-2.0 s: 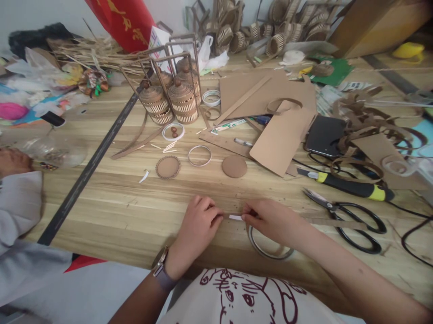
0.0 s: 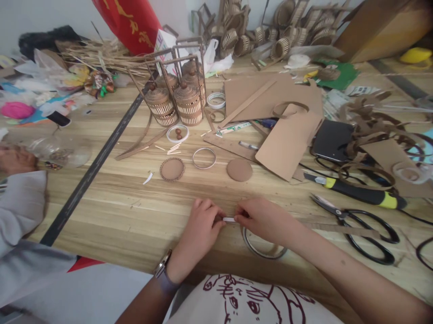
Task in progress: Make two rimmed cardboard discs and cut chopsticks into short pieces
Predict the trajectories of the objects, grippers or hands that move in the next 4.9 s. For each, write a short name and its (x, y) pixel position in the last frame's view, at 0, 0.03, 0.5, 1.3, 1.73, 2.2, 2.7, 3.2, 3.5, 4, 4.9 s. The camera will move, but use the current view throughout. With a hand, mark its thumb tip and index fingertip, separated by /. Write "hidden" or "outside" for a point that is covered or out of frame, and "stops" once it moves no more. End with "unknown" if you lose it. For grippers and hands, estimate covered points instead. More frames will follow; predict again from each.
long narrow cardboard strip: (310, 226) (310, 225) (304, 224) (303, 225) (304, 226) (301, 224) (322, 229) (287, 228) stops
thin roll of white double-sided tape: (265, 239) (264, 239) (264, 240) (264, 240) (265, 241) (263, 242) (272, 245) (325, 250) (343, 261) (339, 263) (335, 261)
left hand: (221, 220)/(224, 220) (221, 220)/(224, 220) (220, 221)/(224, 221) (223, 223)/(225, 220) (225, 220)/(227, 224) (225, 222)/(231, 227) (224, 224)/(230, 228) (225, 222)/(233, 225) stops
right hand: (239, 215)/(242, 224) (239, 215)/(242, 224) (239, 213)/(242, 222) (239, 213)/(241, 221) (239, 213)/(241, 220) (238, 215)/(241, 219) (247, 218)/(256, 236) (294, 225)/(303, 238) (305, 230)/(311, 241) (303, 227)/(304, 236) (302, 224)/(302, 233)

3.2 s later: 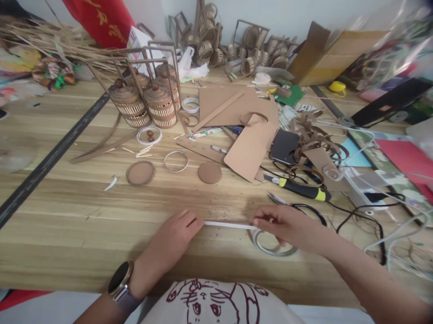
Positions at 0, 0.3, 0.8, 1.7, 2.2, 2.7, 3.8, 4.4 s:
long narrow cardboard strip: (248, 224) (252, 223) (251, 224) (251, 224) (237, 222) (237, 222) (257, 223) (257, 222)
thin roll of white double-sided tape: (275, 239) (287, 248) (286, 249) (283, 248) (268, 243) (268, 242) (296, 240) (300, 242)
left hand: (194, 224)/(202, 226) (191, 225)/(202, 227) (190, 225)/(204, 225) (185, 227)/(202, 225) (180, 227)/(189, 224) (221, 234)/(224, 229) (228, 229)/(236, 227) (221, 227)/(237, 224)
right hand: (253, 221)/(260, 232) (262, 224)/(266, 234) (261, 222)/(262, 230) (260, 219)/(261, 227) (246, 216)/(247, 223) (246, 217)/(247, 223) (272, 223)/(273, 229) (278, 222)/(278, 226)

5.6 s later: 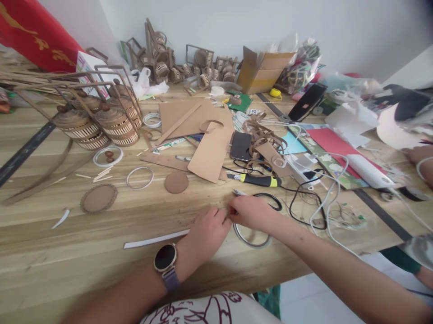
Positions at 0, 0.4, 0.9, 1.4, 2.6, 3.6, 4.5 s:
long narrow cardboard strip: (188, 231) (173, 238) (152, 251) (150, 255) (146, 256) (183, 211) (140, 252)
thin roll of white double-sided tape: (252, 230) (246, 226) (232, 219) (230, 220) (228, 224) (221, 210) (230, 200)
left hand: (222, 226)/(223, 228) (218, 216)/(222, 218) (215, 214)/(219, 219) (214, 222)/(219, 224) (204, 220)/(206, 229) (194, 208)/(193, 215) (203, 225)/(199, 221)
right hand: (235, 214)/(234, 217) (232, 214)/(229, 218) (228, 213)/(220, 215) (228, 217)/(227, 220) (224, 220)/(221, 228) (222, 216)/(223, 199) (221, 214)/(223, 206)

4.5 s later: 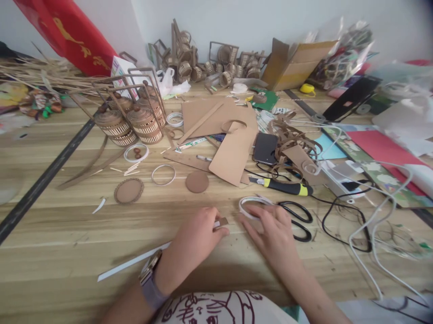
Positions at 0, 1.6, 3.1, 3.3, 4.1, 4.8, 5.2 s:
long narrow cardboard strip: (164, 247) (255, 222) (289, 258) (289, 257) (290, 262) stops
thin roll of white double-sided tape: (256, 207) (246, 211) stops
left hand: (224, 229)/(220, 224) (198, 228)/(198, 242) (215, 225)/(217, 233) (219, 228)/(217, 235) (222, 231)/(217, 237) (224, 235)/(218, 241) (224, 235)/(218, 242)
right hand: (245, 220)/(247, 213) (316, 218)/(318, 213) (226, 230)/(225, 232) (227, 230)/(224, 231) (229, 236)/(223, 234) (231, 239)/(224, 237) (231, 240)/(223, 237)

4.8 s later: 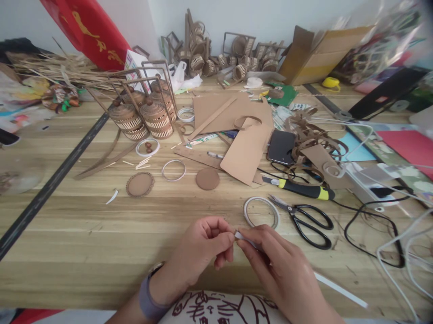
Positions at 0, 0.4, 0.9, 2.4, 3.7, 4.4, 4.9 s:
long narrow cardboard strip: (315, 275) (315, 274) (265, 246) (269, 245) (270, 261) (273, 260) (334, 278)
left hand: (238, 236)/(231, 242) (238, 236)/(231, 242) (233, 233)/(228, 237) (231, 241)/(231, 247) (227, 244)/(229, 246) (234, 244)/(231, 244) (242, 242)/(233, 249)
right hand: (246, 241)/(238, 239) (245, 242)/(236, 238) (244, 238)/(241, 225) (247, 237)/(246, 238) (245, 238)/(246, 242) (245, 237)/(247, 244) (243, 237)/(248, 240)

